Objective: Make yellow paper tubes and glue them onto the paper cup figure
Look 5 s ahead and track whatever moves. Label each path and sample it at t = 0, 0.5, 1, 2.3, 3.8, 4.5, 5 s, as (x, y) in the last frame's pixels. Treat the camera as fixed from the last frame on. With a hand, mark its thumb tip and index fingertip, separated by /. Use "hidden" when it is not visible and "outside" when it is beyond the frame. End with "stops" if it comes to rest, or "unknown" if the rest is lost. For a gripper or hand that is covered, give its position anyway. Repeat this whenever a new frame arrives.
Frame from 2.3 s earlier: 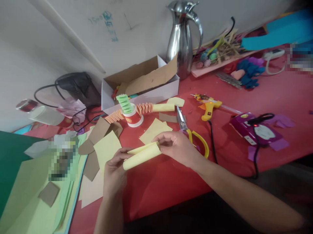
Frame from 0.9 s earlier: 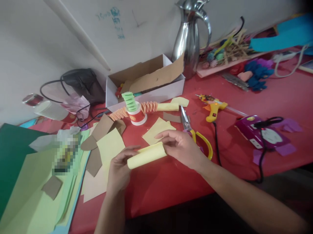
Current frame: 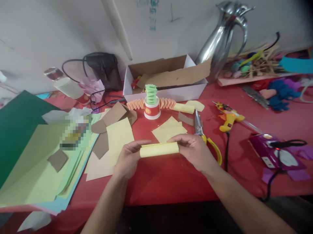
yellow paper sheet, rolled into a tube: (159, 150) (159, 151) (156, 154) (156, 147) (147, 85) stops
left hand: (150, 152)/(149, 143) (150, 153)/(150, 146) (147, 152)/(149, 148) (150, 144)/(150, 142) (144, 84)/(139, 83) (142, 81)/(139, 82) (142, 82)/(140, 82)
right hand: (171, 146)/(167, 142) (169, 149)/(162, 143) (165, 152)/(158, 145) (166, 144)/(161, 138) (174, 133)/(171, 131) (172, 135)/(170, 135) (172, 135)/(170, 134)

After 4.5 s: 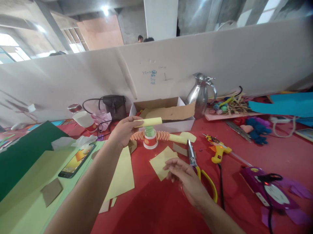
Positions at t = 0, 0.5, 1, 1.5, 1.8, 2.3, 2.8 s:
yellow paper sheet, rolled into a tube: (148, 122) (148, 122) (149, 122) (153, 142) (159, 157) (159, 164) (155, 163)
left hand: (145, 122)/(143, 121) (145, 122)/(144, 121) (146, 122)/(144, 120) (147, 142)/(146, 137) (153, 161)/(151, 155) (153, 164)/(153, 159) (152, 163)/(151, 158)
right hand: (169, 166)/(167, 165) (168, 166)/(167, 165) (168, 167)/(166, 166) (172, 161)/(167, 162) (174, 161)/(168, 159) (170, 163)/(166, 160) (171, 162)/(166, 161)

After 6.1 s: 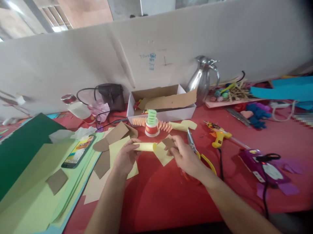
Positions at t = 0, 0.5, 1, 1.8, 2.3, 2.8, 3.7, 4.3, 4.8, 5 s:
yellow paper sheet, rolled into a tube: (145, 147) (144, 145) (155, 163) (148, 150) (148, 148) (149, 145) (153, 147) (159, 187) stops
small brown and white cardboard strip: (168, 143) (171, 143) (170, 152) (169, 142) (170, 142) (168, 145) (170, 142) (164, 149) (158, 149) (156, 149)
left hand: (140, 145)/(139, 143) (139, 143)/(138, 141) (149, 157)/(153, 150) (142, 147)/(143, 141) (142, 145)/(143, 141) (142, 144)/(142, 140) (153, 151)/(152, 143) (163, 153)/(162, 147) (159, 155)/(158, 144) (156, 152)/(157, 146)
right hand: (171, 148)/(165, 140) (172, 146)/(165, 143) (169, 147)/(168, 146) (167, 146)/(165, 137) (168, 145)/(168, 137) (168, 147)/(169, 142) (168, 146)/(170, 140) (162, 153)/(163, 147) (160, 153)/(160, 147) (158, 157)/(159, 147)

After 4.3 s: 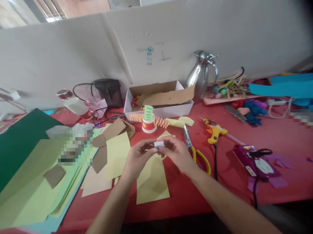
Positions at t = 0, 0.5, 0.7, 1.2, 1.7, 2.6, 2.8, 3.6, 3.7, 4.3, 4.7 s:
small brown and white cardboard strip: (159, 144) (154, 144) (152, 144) (154, 146) (154, 144) (154, 154) (152, 161) (157, 171) (160, 172) (153, 180) (155, 181)
left hand: (158, 149)/(157, 142) (155, 150)/(154, 140) (152, 147)/(152, 142) (149, 149)/(155, 142) (152, 148)/(152, 140) (151, 155)/(153, 149) (152, 166)/(152, 156) (152, 178)/(151, 166) (146, 187)/(146, 175) (143, 198)/(152, 196) (147, 192)/(154, 190)
right hand: (157, 149)/(158, 143) (155, 149)/(155, 142) (153, 152)/(154, 143) (156, 149)/(157, 149) (156, 148)/(157, 146) (151, 159)/(156, 153) (152, 164)/(154, 156) (156, 175)/(158, 169) (158, 177)/(160, 170) (153, 185)/(154, 179) (156, 184)/(154, 179)

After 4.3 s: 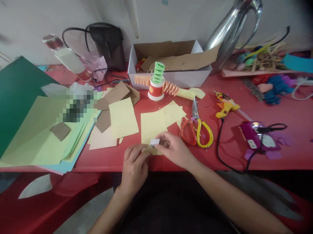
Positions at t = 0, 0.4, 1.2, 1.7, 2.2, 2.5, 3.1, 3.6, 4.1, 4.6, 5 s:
small brown and white cardboard strip: (155, 142) (156, 143) (157, 143) (155, 140) (156, 133) (156, 130) stops
left hand: (144, 155)/(152, 154) (148, 151)/(155, 150) (152, 147)/(154, 145) (153, 146)/(155, 139) (154, 137)/(155, 131) (151, 132)/(155, 129) (149, 131)/(152, 126) (149, 132)/(150, 126) (149, 132)/(151, 125) (153, 129)/(154, 127) (148, 131)/(152, 131)
right hand: (154, 145)/(155, 141) (157, 145)/(155, 141) (158, 147)/(157, 143) (158, 144)/(158, 138) (157, 136)/(155, 132) (157, 132)/(155, 129) (153, 131)/(154, 127) (154, 132)/(153, 127) stops

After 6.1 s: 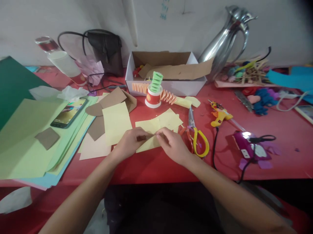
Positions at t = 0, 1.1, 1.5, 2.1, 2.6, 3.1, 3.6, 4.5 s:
yellow paper sheet, rolled into a tube: (149, 138) (154, 132) (154, 131) (154, 132) (154, 132) (153, 133) (155, 132) (153, 126)
left hand: (150, 140)/(155, 137) (151, 141)/(153, 144) (150, 141)/(152, 139) (149, 148)/(153, 141) (148, 142)/(152, 140) (145, 145)/(151, 140) (145, 139)/(152, 137) (147, 126)/(148, 127)
right hand: (158, 136)/(157, 139) (156, 141)/(156, 141) (156, 141)/(154, 141) (156, 141)/(154, 143) (155, 143)/(152, 141) (155, 142)/(152, 138) (156, 140)/(152, 137) (157, 132)/(154, 130)

